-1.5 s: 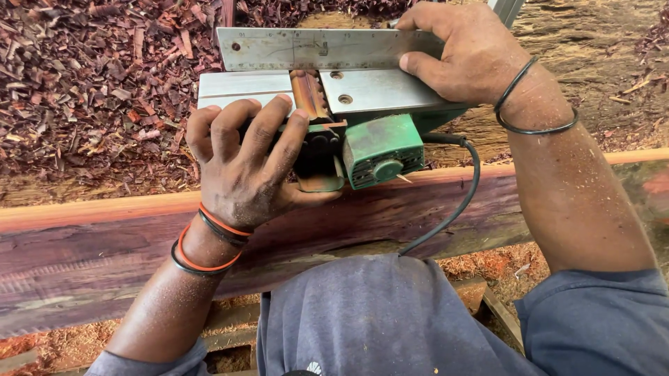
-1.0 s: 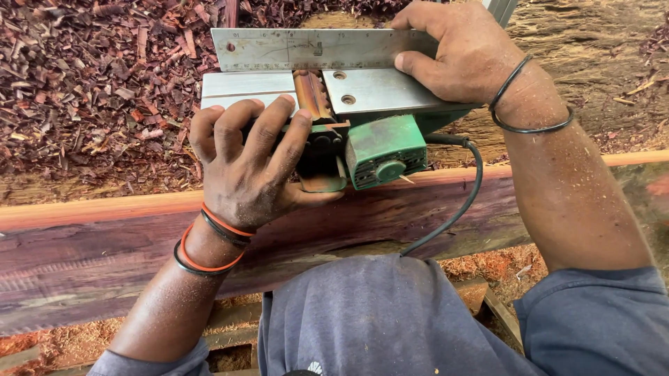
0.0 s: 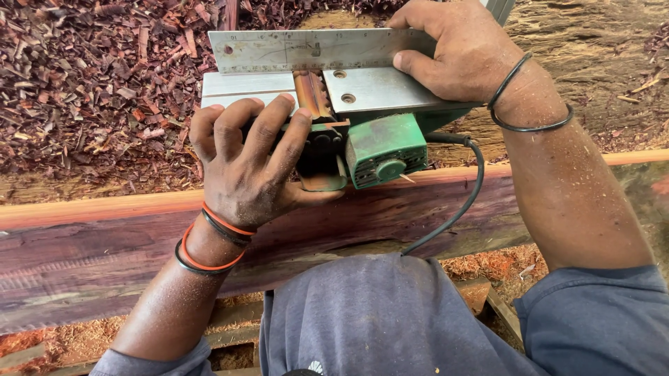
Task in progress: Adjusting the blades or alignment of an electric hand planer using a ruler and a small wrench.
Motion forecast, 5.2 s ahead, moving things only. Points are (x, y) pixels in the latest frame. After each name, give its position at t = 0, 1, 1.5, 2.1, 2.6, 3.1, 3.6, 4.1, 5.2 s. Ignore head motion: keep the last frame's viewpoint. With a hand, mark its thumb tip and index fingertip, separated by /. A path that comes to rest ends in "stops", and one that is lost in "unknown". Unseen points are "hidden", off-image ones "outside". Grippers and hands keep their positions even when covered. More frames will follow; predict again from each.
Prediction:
right hand: (399, 58)/(402, 34) (398, 58)/(399, 29) (399, 58)/(398, 29) (396, 55)/(398, 29) (398, 57)/(398, 30) (395, 58)/(395, 28) (392, 59)/(390, 29) stops

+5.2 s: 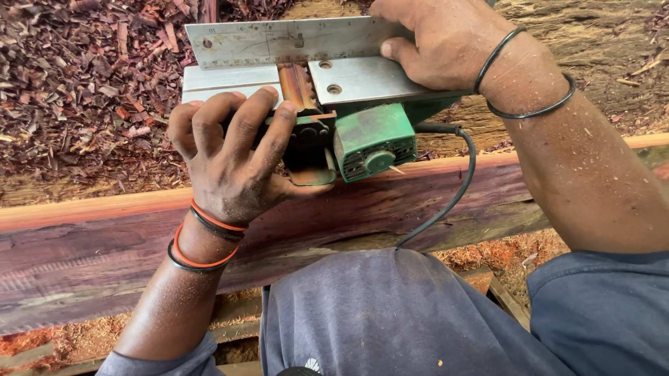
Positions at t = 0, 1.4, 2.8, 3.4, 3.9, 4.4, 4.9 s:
steel try square ruler: (301, 41) (308, 43) (310, 69) stops
right hand: (383, 47)/(375, 13) (383, 49)/(374, 18) (396, 76)/(388, 43) stops

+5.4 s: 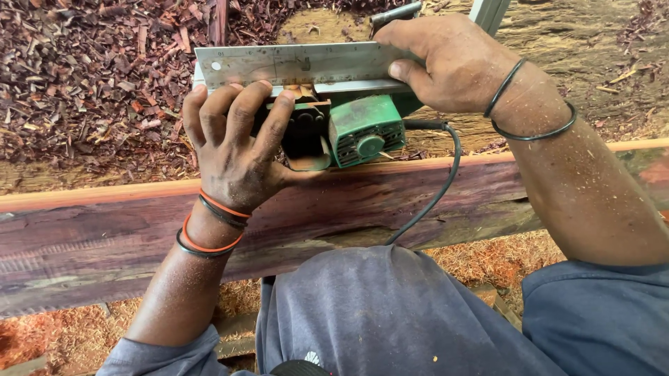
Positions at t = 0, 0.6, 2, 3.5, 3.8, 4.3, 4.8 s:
steel try square ruler: (308, 63) (307, 61) (307, 58) (301, 29) stops
green electric hand planer: (325, 108) (326, 107) (321, 105) (322, 96) stops
right hand: (392, 67)/(381, 43) (392, 66)/(381, 45) (389, 65)/(380, 42) (378, 37)/(371, 12) stops

